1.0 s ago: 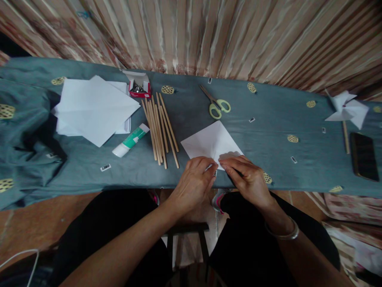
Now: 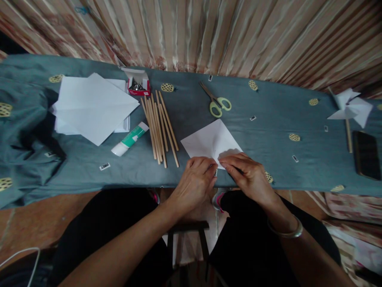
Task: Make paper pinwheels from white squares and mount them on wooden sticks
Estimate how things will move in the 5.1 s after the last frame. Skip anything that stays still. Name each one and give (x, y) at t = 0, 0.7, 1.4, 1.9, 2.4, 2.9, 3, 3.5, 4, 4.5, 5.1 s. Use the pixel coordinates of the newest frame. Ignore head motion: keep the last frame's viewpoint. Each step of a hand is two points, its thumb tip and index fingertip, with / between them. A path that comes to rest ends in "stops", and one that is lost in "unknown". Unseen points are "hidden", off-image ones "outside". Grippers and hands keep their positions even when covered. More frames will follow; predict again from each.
white paper square folded into a pinwheel: (215, 145) (215, 145) (215, 146) (213, 145) (214, 147) (215, 148) (216, 147) (216, 147) (215, 147) (215, 147) (227, 148)
left hand: (216, 178)/(220, 169) (216, 177)/(220, 168) (216, 176)/(220, 168) (217, 176)/(219, 168) (216, 177)/(218, 167) (215, 176)/(219, 167) (215, 175)/(219, 167) (216, 175)/(221, 164) (217, 174)/(222, 161) stops
right hand: (224, 165)/(216, 164) (224, 166)/(217, 159) (221, 161)/(213, 154) (217, 152)/(213, 152) (223, 157)/(214, 153) (236, 141)/(237, 124) (233, 137)/(235, 120) (232, 135)/(229, 128) (233, 140)/(229, 133) (233, 140)/(229, 133) (238, 136)/(237, 134)

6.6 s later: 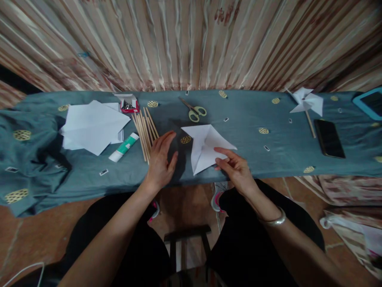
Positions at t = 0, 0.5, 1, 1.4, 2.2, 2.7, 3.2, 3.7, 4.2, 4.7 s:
left hand: (177, 152)/(178, 135) (187, 169)/(196, 166) (195, 173)/(201, 171) (198, 173)/(203, 169) (204, 175)/(211, 163) (204, 174)/(211, 163) (206, 175)/(212, 164) stops
right hand: (215, 159)/(213, 150) (213, 174)/(212, 161) (209, 176)/(204, 170) (213, 165)/(209, 164) (212, 161)/(211, 162) (212, 160)/(211, 161) (212, 160)/(210, 159) (213, 161)/(207, 159) (213, 162)/(207, 161) (214, 160)/(203, 152)

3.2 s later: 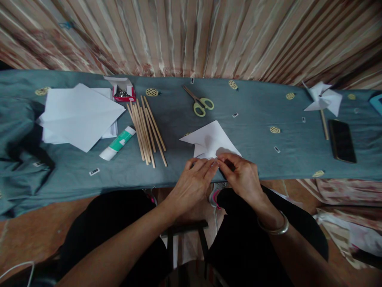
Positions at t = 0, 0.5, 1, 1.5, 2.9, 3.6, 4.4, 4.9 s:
white paper square folded into a pinwheel: (211, 146) (211, 145) (212, 146) (211, 146) (212, 147) (225, 144) (217, 154) (217, 153)
left hand: (211, 177)/(218, 165) (211, 177)/(217, 166) (211, 177)/(216, 166) (211, 177)/(216, 167) (210, 176)/(217, 166) (201, 168)/(208, 151) (213, 171)/(212, 158) (214, 169)/(211, 160)
right hand: (219, 161)/(216, 159) (220, 163)/(213, 159) (221, 164)/(213, 162) (221, 161)/(209, 152) (229, 143)/(227, 132) (241, 145)/(244, 135) (230, 174)/(226, 160) (234, 174)/(226, 160)

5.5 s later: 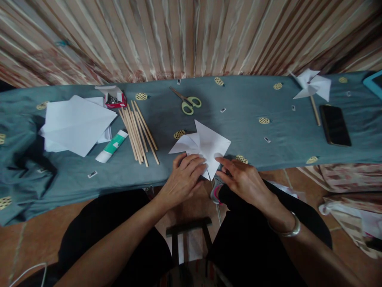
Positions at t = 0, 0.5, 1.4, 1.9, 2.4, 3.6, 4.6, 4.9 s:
white paper square folded into a pinwheel: (204, 148) (201, 147) (195, 144) (194, 143) stops
left hand: (203, 181)/(207, 168) (199, 174)/(204, 171) (198, 174)/(202, 165) (202, 176)/(205, 166) stops
right hand: (218, 172)/(215, 159) (214, 169)/(210, 169) (207, 153)/(203, 153) (204, 150)/(204, 148) (204, 150)/(203, 151) (202, 151)/(195, 146) stops

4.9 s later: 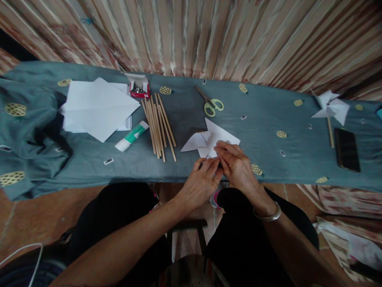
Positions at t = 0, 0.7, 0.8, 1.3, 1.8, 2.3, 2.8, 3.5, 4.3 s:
white paper square folded into a pinwheel: (211, 143) (211, 144) (211, 144) (211, 144) (211, 144) (211, 144) (211, 143) (211, 144) (218, 155)
left hand: (218, 178)/(221, 170) (218, 177)/(221, 170) (218, 177)/(221, 170) (218, 177)/(221, 169) (218, 177)/(221, 169) (218, 177)/(221, 169) (217, 178)/(220, 168) (214, 177)/(220, 168) (192, 163)/(202, 149)
right hand: (221, 155)/(211, 150) (222, 155)/(214, 148) (222, 155)/(215, 148) (220, 156)/(213, 149) (220, 155)/(212, 149) (219, 156)/(210, 149) (218, 154)/(208, 148) (231, 139)/(227, 128) (243, 159)/(242, 148)

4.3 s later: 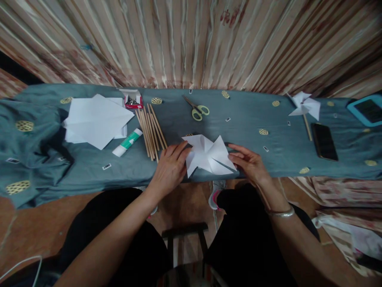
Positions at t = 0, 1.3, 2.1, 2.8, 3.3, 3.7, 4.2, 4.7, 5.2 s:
left hand: (183, 163)/(191, 150) (201, 166)/(206, 161) (206, 178)/(213, 172) (211, 182)/(214, 171) stops
right hand: (228, 156)/(228, 147) (221, 172)/(215, 170) (216, 161)/(213, 155) (215, 159)/(215, 152) (216, 159)/(215, 152) (218, 158)/(214, 152) (215, 161)/(205, 157) (217, 163)/(207, 157) (214, 164)/(200, 153)

